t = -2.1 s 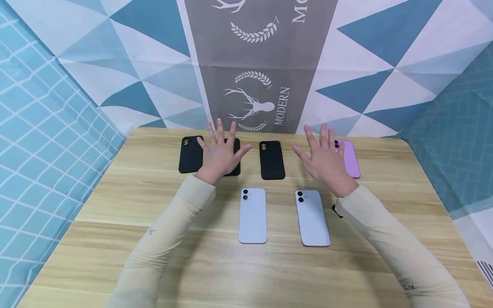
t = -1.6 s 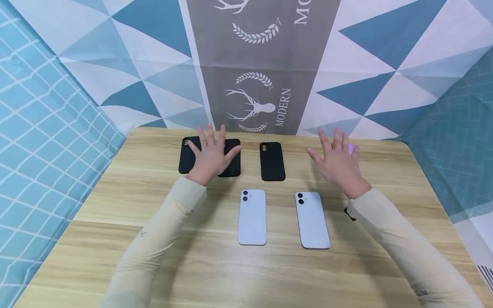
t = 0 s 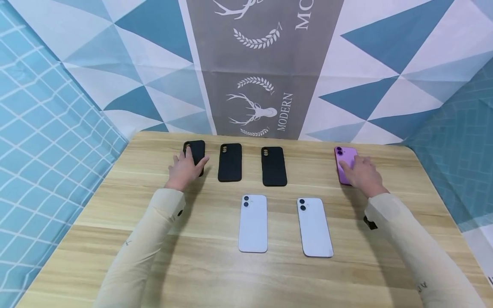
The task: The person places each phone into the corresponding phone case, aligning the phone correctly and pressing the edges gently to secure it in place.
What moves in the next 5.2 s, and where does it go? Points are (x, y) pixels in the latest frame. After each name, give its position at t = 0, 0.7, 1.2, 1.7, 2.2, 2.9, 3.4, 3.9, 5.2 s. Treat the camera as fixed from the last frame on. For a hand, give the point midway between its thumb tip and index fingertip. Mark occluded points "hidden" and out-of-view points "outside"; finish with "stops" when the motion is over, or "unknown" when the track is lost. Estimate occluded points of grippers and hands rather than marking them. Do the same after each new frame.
black phone case: (193, 157) (194, 158) (194, 158) (193, 158) (192, 158) (193, 159) (194, 159) (199, 154) (221, 153)
purple phone: (347, 164) (348, 163) (347, 164) (347, 163) (346, 163) (347, 164) (346, 164) hidden (337, 161)
left hand: (191, 152) (188, 161) (190, 165) (187, 163) (183, 163) (180, 165) (177, 160) (182, 156) (204, 155)
right hand: (348, 158) (345, 168) (343, 169) (343, 170) (345, 167) (349, 166) (356, 159) unknown

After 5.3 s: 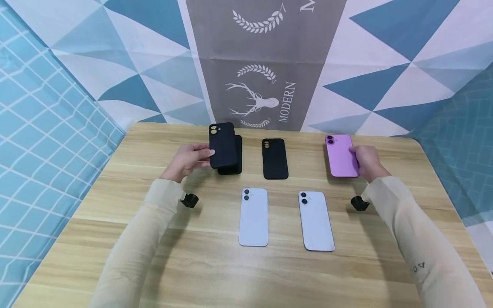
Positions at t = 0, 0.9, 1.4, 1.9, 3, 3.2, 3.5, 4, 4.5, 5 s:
black phone case: (223, 145) (247, 145) (264, 148) (273, 150) (286, 152) (289, 151) (293, 152) (298, 153) (301, 152) (304, 152)
purple phone: (342, 156) (337, 154) (335, 154) (332, 155) (320, 153) (319, 153) (316, 154) stops
left hand: (206, 148) (232, 148) (249, 150) (257, 152) (271, 153) (274, 153) (278, 154) (283, 155) (287, 155) (289, 156)
right hand: (351, 147) (344, 145) (343, 146) (339, 146) (327, 145) (326, 144) (323, 144) (318, 142) (315, 140) (311, 140)

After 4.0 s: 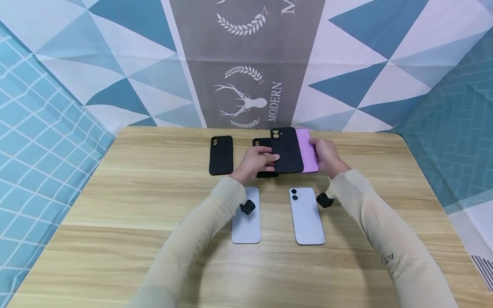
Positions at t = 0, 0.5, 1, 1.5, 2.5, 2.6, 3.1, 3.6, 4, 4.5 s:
black phone case: (287, 151) (290, 150) (292, 150) (294, 150) (296, 151) (296, 150) (298, 151) (301, 153) (299, 161) (294, 165)
purple phone: (304, 151) (302, 150) (300, 151) (297, 152) (296, 151) (296, 150) (298, 151) (301, 153) (299, 161) (294, 165)
left hand: (272, 153) (275, 153) (278, 154) (280, 154) (283, 156) (284, 156) (283, 152) (276, 145) (273, 146) (270, 154)
right hand: (305, 140) (302, 138) (298, 138) (297, 138) (296, 142) (296, 142) (298, 142) (298, 145) (291, 149) (285, 154)

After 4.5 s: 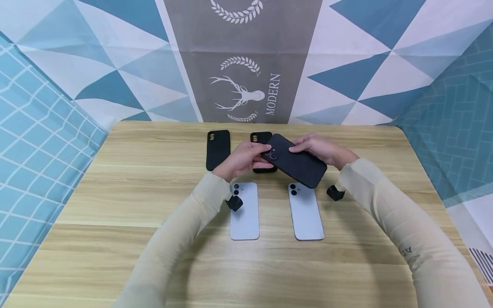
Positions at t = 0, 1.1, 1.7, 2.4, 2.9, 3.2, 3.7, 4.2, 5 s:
black phone case: (293, 161) (289, 162) (275, 149) (264, 140) (266, 140) (265, 141) (270, 144) (269, 141) (263, 144)
purple phone: (293, 161) (289, 162) (275, 149) (264, 140) (266, 140) (265, 141) (270, 144) (269, 141) (263, 144)
left hand: (269, 149) (264, 151) (246, 143) (236, 139) (237, 141) (236, 142) (238, 145) (247, 146) (253, 152)
right hand: (284, 149) (280, 151) (291, 139) (288, 152) (292, 151) (288, 153) (275, 159) (275, 154) (280, 148)

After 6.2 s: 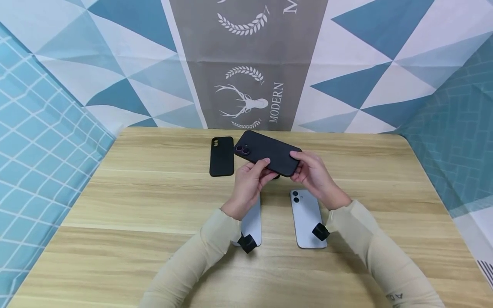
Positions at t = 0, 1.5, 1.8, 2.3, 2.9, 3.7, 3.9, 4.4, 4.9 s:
black phone case: (268, 154) (279, 154) (279, 153) (281, 153) (285, 156) (280, 152) (279, 151) stops
purple phone: (268, 154) (279, 154) (279, 153) (281, 153) (285, 157) (280, 154) (278, 153) stops
left hand: (265, 162) (275, 171) (274, 171) (268, 170) (265, 171) (281, 164) (279, 161) (277, 162) (291, 160)
right hand: (288, 154) (284, 148) (286, 149) (287, 148) (305, 148) (299, 151) (298, 153) (298, 158) (298, 157)

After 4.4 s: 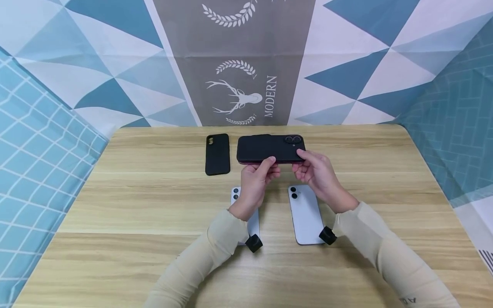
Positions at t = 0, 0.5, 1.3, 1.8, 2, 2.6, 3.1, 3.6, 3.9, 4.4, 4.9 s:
black phone case: (271, 150) (269, 148) (266, 150) (267, 146) (267, 145) (272, 145) (281, 143) (287, 143) (289, 145) stops
purple phone: (271, 151) (269, 149) (266, 150) (267, 146) (267, 145) (272, 145) (281, 143) (287, 143) (289, 145) stops
left hand: (272, 160) (286, 157) (282, 159) (279, 157) (269, 156) (269, 158) (266, 155) (262, 159) (265, 162) (264, 164) (266, 166)
right hand: (293, 155) (293, 154) (289, 156) (291, 152) (292, 150) (280, 155) (290, 153) (289, 150) (281, 156) (283, 157) (276, 159)

